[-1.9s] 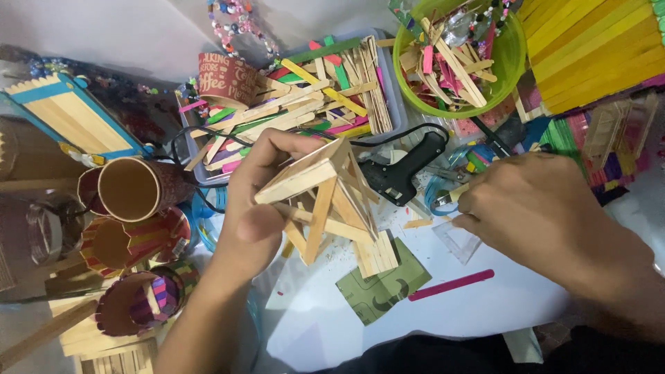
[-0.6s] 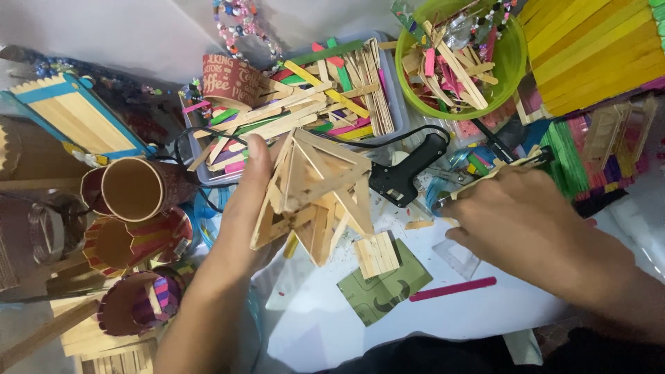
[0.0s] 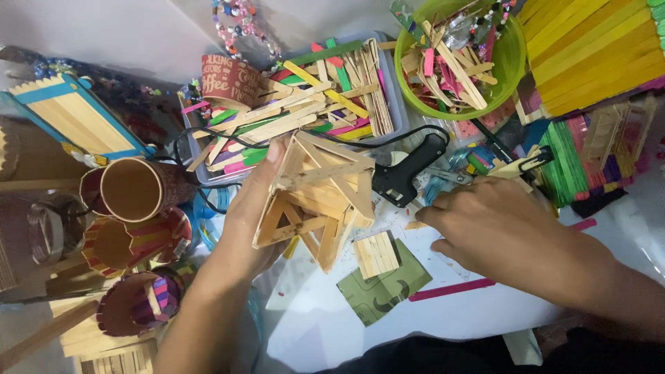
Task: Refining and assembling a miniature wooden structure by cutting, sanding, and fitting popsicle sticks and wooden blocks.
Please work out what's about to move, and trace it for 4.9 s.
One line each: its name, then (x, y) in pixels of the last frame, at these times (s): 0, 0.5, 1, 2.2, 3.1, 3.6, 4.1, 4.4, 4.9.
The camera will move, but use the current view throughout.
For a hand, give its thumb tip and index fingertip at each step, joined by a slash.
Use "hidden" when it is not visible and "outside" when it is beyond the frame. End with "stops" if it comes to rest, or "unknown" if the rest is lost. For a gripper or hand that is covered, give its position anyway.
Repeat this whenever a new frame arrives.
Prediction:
cross-braced popsicle stick structure: (314, 197) (317, 185) (307, 179) (353, 185) (370, 194) (371, 198) (344, 229) (344, 245) (367, 220)
square wooden stick panel: (376, 255) (376, 255) (367, 276) (483, 207) (470, 230) (473, 241) (470, 241) (461, 233) (454, 223)
left hand: (274, 146)/(330, 149) (269, 146)/(331, 136) (274, 155)/(330, 137) (296, 192)/(322, 148) (335, 216)/(348, 152) (325, 207)/(351, 154) (298, 200)/(362, 172) (299, 242)/(356, 198) (382, 267)/(357, 180)
right hand: (437, 246)/(425, 221) (407, 240)/(370, 230) (411, 286)/(388, 270) (515, 244)/(523, 221) (480, 284)/(474, 158) (484, 302)/(452, 171) (475, 299)/(453, 173) (454, 288)/(447, 175) (447, 278)/(459, 182)

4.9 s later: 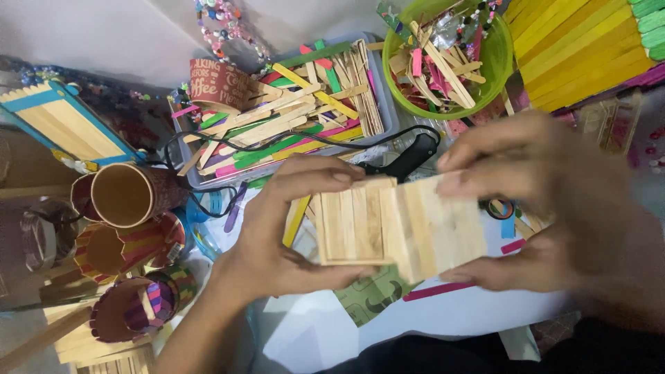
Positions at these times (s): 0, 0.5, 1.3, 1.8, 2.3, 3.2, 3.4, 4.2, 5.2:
cross-braced popsicle stick structure: (353, 222) (331, 218) (326, 215) (367, 214) (389, 206) (385, 205) (384, 203) (391, 213) (404, 220)
square wooden stick panel: (434, 225) (377, 221) (369, 207) (361, 204) (352, 208) (352, 212) (351, 210) (358, 210) (342, 220)
left hand: (370, 269)/(342, 183) (378, 261)/(349, 180) (378, 264)/(352, 180) (358, 239)/(347, 180) (357, 249)/(330, 190) (357, 239)/(343, 178) (359, 237)/(341, 177) (362, 240)/(343, 179) (356, 246)/(342, 184)
right hand: (435, 279)/(444, 183) (385, 268)/(394, 200) (393, 262)/(383, 194) (391, 251)/(375, 194) (389, 247)/(404, 189) (392, 237)/(397, 204) (391, 237)/(397, 204) (388, 247)/(395, 196) (380, 248)/(373, 186)

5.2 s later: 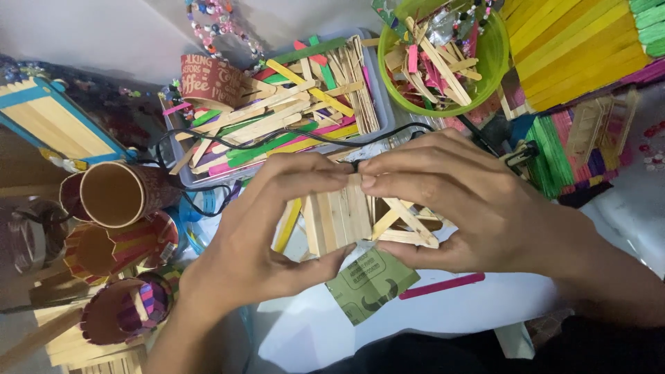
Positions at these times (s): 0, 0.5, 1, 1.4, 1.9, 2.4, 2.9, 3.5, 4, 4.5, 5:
cross-braced popsicle stick structure: (400, 218) (361, 221) (339, 201) (336, 216) (333, 217) (329, 226) (329, 229) (334, 229) stops
square wooden stick panel: (338, 218) (372, 207) (419, 176) (414, 197) (417, 206) (413, 209) (413, 213) (410, 212) (410, 210) (408, 201) (408, 202)
left hand: (352, 245)/(337, 182) (371, 279)/(352, 210) (363, 238)/(340, 160) (364, 245)/(348, 173) (363, 246)/(328, 156) (365, 251)/(333, 173) (362, 257)/(328, 179) (364, 252)/(361, 198) (368, 252)/(366, 208) (362, 250)/(360, 205) (365, 255)/(348, 194)
right hand: (376, 247)/(369, 184) (387, 255)/(378, 206) (420, 221)/(412, 182) (429, 228)/(402, 213) (425, 238)/(423, 186) (409, 239)/(408, 188) (405, 245)/(406, 189) (402, 241)/(396, 176) (406, 242)/(394, 167) (406, 243)/(394, 152) (404, 238)/(389, 151)

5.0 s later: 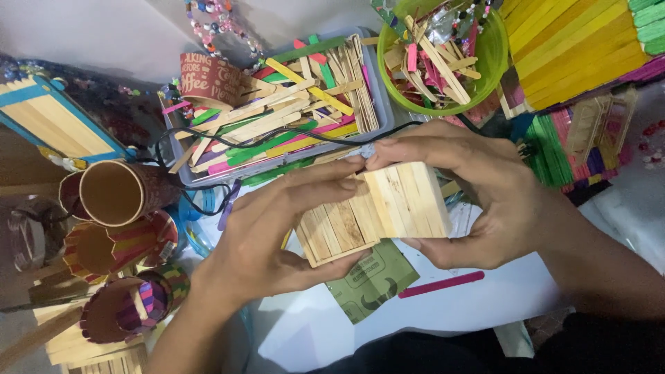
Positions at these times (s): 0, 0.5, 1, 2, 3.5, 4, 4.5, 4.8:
cross-braced popsicle stick structure: (335, 222) (337, 217) (337, 212) (337, 216) (335, 212) (335, 212) (264, 203) (260, 221)
square wooden stick panel: (407, 201) (396, 189) (384, 173) (374, 176) (380, 177) (380, 178) (410, 156) (399, 174)
left hand: (365, 253)/(348, 192) (369, 252)/(342, 170) (370, 247)/(338, 155) (378, 246)/(317, 121) (372, 244)/(320, 121) (372, 245)/(327, 125) (286, 229)/(286, 159) (261, 252)/(268, 200)
right hand: (403, 236)/(388, 149) (401, 231)/(380, 143) (399, 213)/(374, 126) (396, 210)/(366, 135) (396, 217)/(370, 128) (396, 217)/(371, 126) (420, 195)/(400, 116) (413, 212)/(384, 139)

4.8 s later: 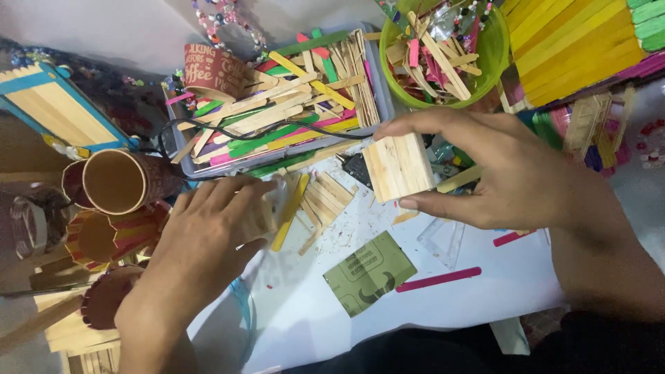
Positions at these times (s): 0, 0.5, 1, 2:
cross-braced popsicle stick structure: (260, 213) hidden hidden (222, 217)
square wooden stick panel: (398, 166) (373, 204) (321, 182) (317, 212)
pink popsicle stick: (439, 279) (439, 279) (439, 279) (443, 208)
left hand: (260, 244)/(268, 192) (329, 258)/(314, 178) (322, 217)/(310, 158) (285, 214)/(305, 191)
right hand: (411, 204)/(383, 131) (390, 230)/(359, 162) (386, 240)/(357, 190) (457, 215)/(441, 202)

